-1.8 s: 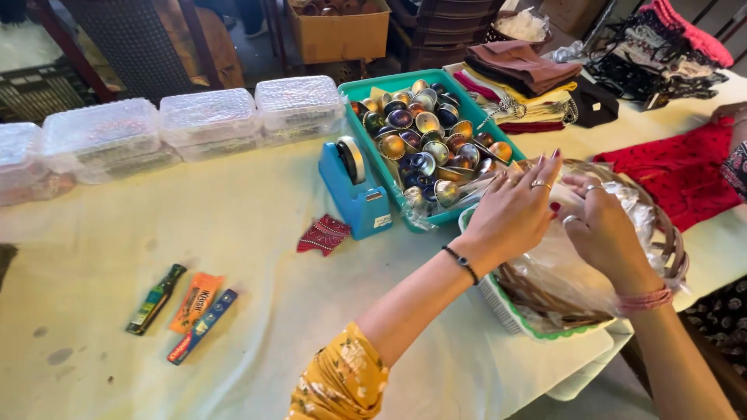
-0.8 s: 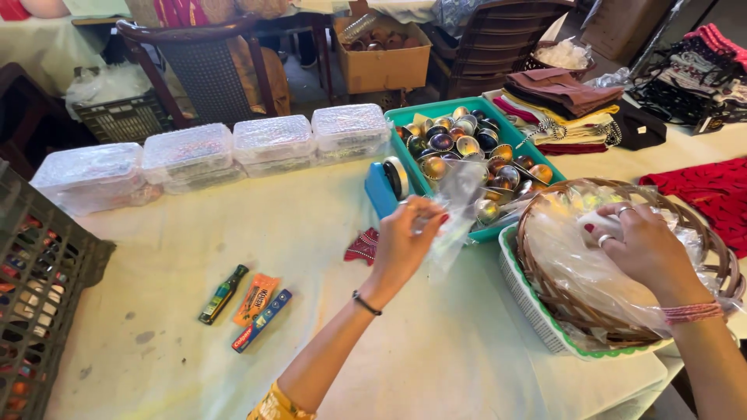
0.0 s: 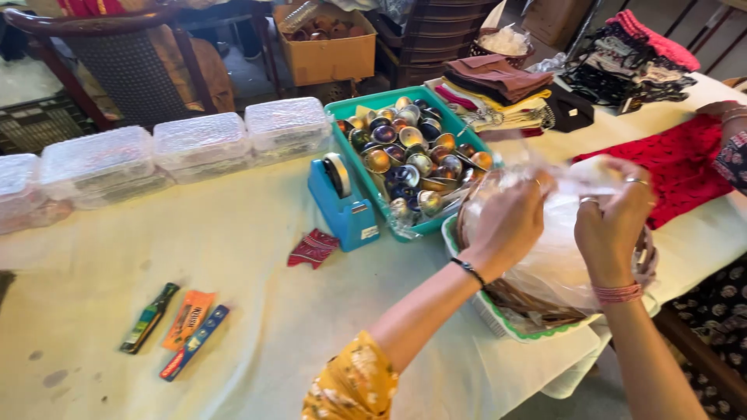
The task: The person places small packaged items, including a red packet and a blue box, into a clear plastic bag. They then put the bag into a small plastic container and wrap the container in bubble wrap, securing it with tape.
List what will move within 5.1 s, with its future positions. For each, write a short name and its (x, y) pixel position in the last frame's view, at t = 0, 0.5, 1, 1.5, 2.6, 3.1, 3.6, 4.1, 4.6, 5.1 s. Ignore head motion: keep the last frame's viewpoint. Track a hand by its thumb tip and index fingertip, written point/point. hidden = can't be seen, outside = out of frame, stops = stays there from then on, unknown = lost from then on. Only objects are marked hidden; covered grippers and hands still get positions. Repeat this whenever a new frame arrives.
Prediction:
small clear plastic bag: (572, 181) (517, 181) (514, 177) hidden (215, 320) (273, 326) (225, 310) (124, 318) (188, 334) (210, 344)
blue Colgate toothpaste box: (195, 343) (195, 343) (195, 343) (195, 343) (195, 343) (195, 343) (195, 343) (195, 343) (177, 363) (206, 312)
orange sachet: (189, 320) (189, 320) (189, 320) (189, 320) (189, 320) (189, 320) (189, 320) (189, 320) (182, 325) (214, 290)
bundle of clear plastic bags: (558, 251) (546, 240) (537, 237) (551, 239) (496, 243) stops
left hand: (547, 189)/(550, 178) (496, 177)/(511, 172) (509, 192)/(523, 190) (542, 250)/(543, 246) (220, 349)/(217, 315) (241, 360)/(262, 331) (173, 353)/(152, 313) (99, 329)/(116, 322) (184, 331)/(181, 326) (179, 337)/(179, 330)
right hand: (588, 199)/(608, 169) (554, 199)/(554, 181) (559, 199)/(569, 176) (571, 188)/(586, 164) (232, 290)/(245, 268) (274, 260)/(270, 261) (263, 291)/(266, 290) (233, 304)/(230, 280) (203, 372)/(187, 329) (240, 308)/(239, 281)

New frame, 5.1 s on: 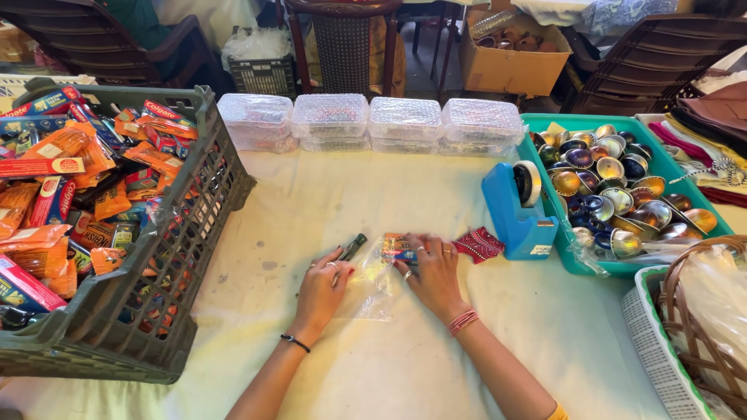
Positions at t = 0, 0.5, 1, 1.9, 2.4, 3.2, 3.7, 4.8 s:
small clear plastic bag: (368, 286) (379, 297) (388, 301) (389, 308) (398, 312) (394, 324) (395, 323) (409, 315)
small dark green bottle: (351, 249) (388, 265) (422, 234) (416, 247) (399, 263) (384, 292) (372, 308) (382, 304)
left hand: (347, 270)/(348, 265) (367, 277)/(374, 279) (376, 281)/(383, 284) (383, 289)/(384, 290) (385, 293)/(389, 280) (393, 304)/(403, 301) (389, 297)/(391, 295) (394, 314)/(404, 294)
right hand: (399, 266)/(403, 243) (398, 264)/(400, 248) (452, 221)/(448, 211) (437, 242)/(432, 217) (420, 252)/(415, 231) (407, 270)/(402, 258) (387, 282)/(382, 272) (424, 275)/(400, 269)

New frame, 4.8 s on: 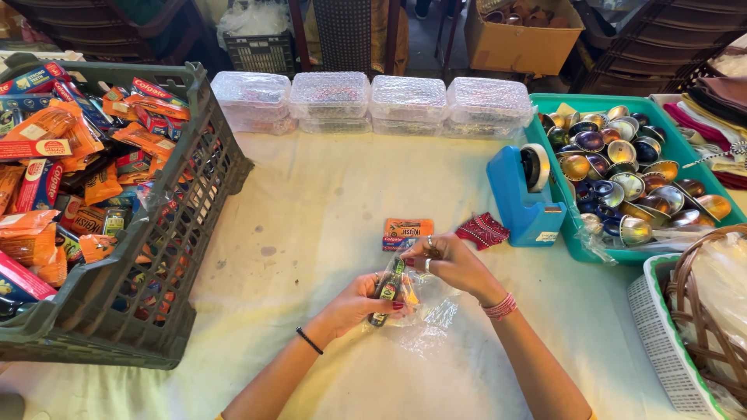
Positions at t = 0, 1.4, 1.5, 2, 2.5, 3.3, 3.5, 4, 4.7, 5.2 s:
blue Colgate toothpaste box: (404, 244) (429, 219) (427, 224) (431, 245) (433, 216) (425, 250) (412, 259) (388, 289) (389, 307) (392, 306)
orange sachet: (409, 228) (409, 228) (409, 228) (409, 228) (409, 228) (409, 228) (409, 228) (409, 228) (406, 231) (444, 220)
left hand: (399, 304)/(409, 283) (404, 295)/(401, 280) (403, 295)/(401, 281) (402, 294)/(400, 278) (401, 298)/(403, 278) (401, 303)/(410, 285) (402, 298)/(407, 288) (391, 273)/(397, 273) (399, 289)/(402, 279) (399, 292)/(402, 280)
right hand: (430, 265)/(405, 258) (442, 225)/(459, 202) (437, 229)/(452, 208) (441, 238)/(435, 210) (455, 214)/(465, 196) (441, 234)/(447, 211) (431, 240)/(434, 218) (414, 248)/(406, 240) (421, 241)/(427, 213) (449, 235)/(452, 214)

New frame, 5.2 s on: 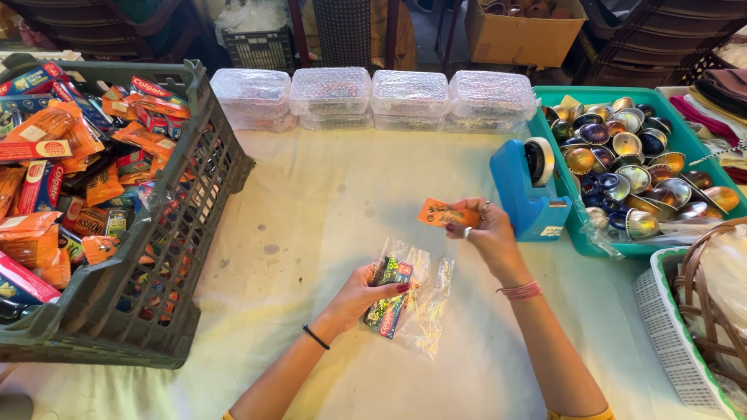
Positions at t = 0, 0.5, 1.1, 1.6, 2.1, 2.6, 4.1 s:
small clear plastic bag: (411, 296) (412, 297) (401, 291) (385, 264) (393, 255) (393, 261) (415, 246)
small dark green bottle: (381, 295) (379, 296) (373, 292) (360, 272) (373, 262) (371, 267) (394, 246)
blue Colgate toothpaste box: (394, 302) (394, 303) (391, 296) (376, 269) (389, 258) (389, 263) (410, 242)
orange sachet: (447, 215) (438, 251) (420, 303) (402, 271) (410, 257) (412, 268) (431, 256)
left hand: (403, 287)/(405, 276) (403, 283)/(404, 272) (395, 274)/(399, 262) (352, 243)/(370, 224) (356, 246)/(373, 236) (356, 245)/(368, 233) outside
right hand: (452, 230)/(455, 209) (457, 236)/(443, 221) (426, 273)/(422, 268) (414, 259)/(407, 241) (416, 252)/(405, 248) (415, 242)/(403, 245) (432, 229)/(430, 232)

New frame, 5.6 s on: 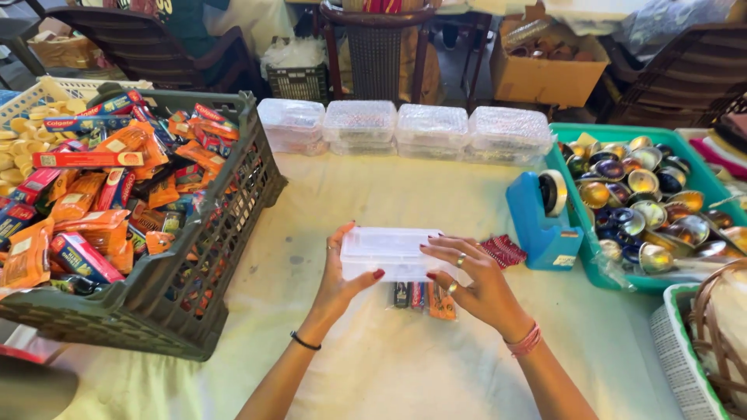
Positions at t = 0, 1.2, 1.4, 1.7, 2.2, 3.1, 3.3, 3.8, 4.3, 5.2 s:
small clear plastic bag: (424, 296) (426, 284) (442, 267) (469, 246) (462, 261) (418, 272) (417, 283) (421, 282) stops
small dark green bottle: (400, 294) (405, 280) (422, 264) (447, 242) (436, 270) (423, 287) (417, 293) (415, 297) (427, 298) (424, 291)
blue Colgate toothpaste box: (418, 295) (420, 280) (440, 264) (462, 247) (451, 265) (415, 271) (411, 280) (421, 282) (429, 281) (405, 272)
orange sachet: (441, 301) (441, 294) (460, 275) (486, 255) (476, 253) (418, 255) (418, 257) (418, 263) (432, 264) (412, 257)
clear plastic hinged container: (391, 254) (357, 234) (358, 233) (382, 247) (426, 275) (427, 265) (424, 269) stops
left hand: (380, 275)/(353, 226) (362, 280)/(310, 221) (363, 279)/(315, 220) (375, 294)/(337, 227) (396, 319)/(380, 243) (403, 310)/(373, 240) (427, 321)/(414, 255) (431, 316)/(414, 268) (426, 314)/(407, 259) (419, 302)/(375, 249)
right hand: (431, 277)/(422, 251) (451, 266)/(448, 259) (470, 247)/(475, 241) (502, 229)/(505, 223) (500, 245)/(496, 228) (440, 255)/(435, 238) (424, 296)/(426, 258) (429, 296)/(432, 263) (448, 287)/(449, 266) (510, 252)/(475, 240)

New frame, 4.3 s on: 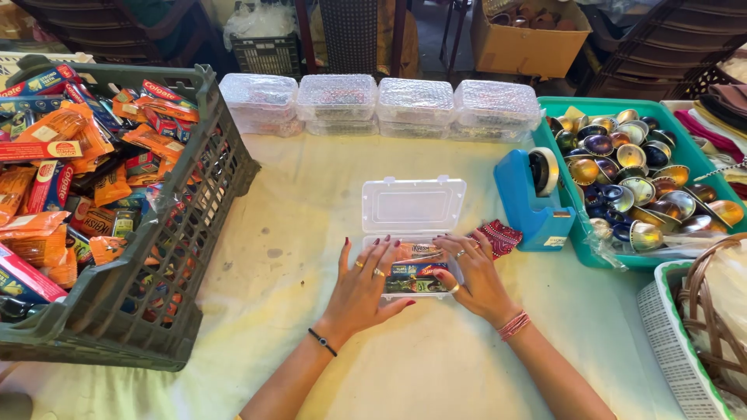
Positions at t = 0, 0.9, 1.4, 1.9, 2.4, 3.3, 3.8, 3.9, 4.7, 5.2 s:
blue Colgate toothpaste box: (417, 270) (392, 261) (392, 261) (392, 261) (392, 261) (392, 261) (392, 261) (392, 261) hidden hidden
orange sachet: (420, 251) (398, 244) (398, 244) (398, 244) (398, 244) (398, 244) (398, 244) (398, 244) hidden hidden
bubble wrap sheet: hidden hidden hidden hidden hidden hidden outside outside (411, 239) (407, 224)
left hand: (413, 301)/(392, 244) (406, 289)/(357, 237) (403, 293)/(399, 250) (398, 289)/(394, 251) (393, 304)/(383, 257) outside outside (174, 383)/(160, 378) (423, 247)/(437, 199) (442, 258)/(451, 243)
right hand: (436, 273)/(437, 250) (499, 233)/(463, 221) (417, 303)/(420, 261) (413, 288)/(405, 254) (414, 283)/(405, 254) (418, 277)/(406, 247) (421, 282)/(411, 250) (419, 286)/(412, 253) (496, 235)/(488, 222) (546, 225)/(517, 220)

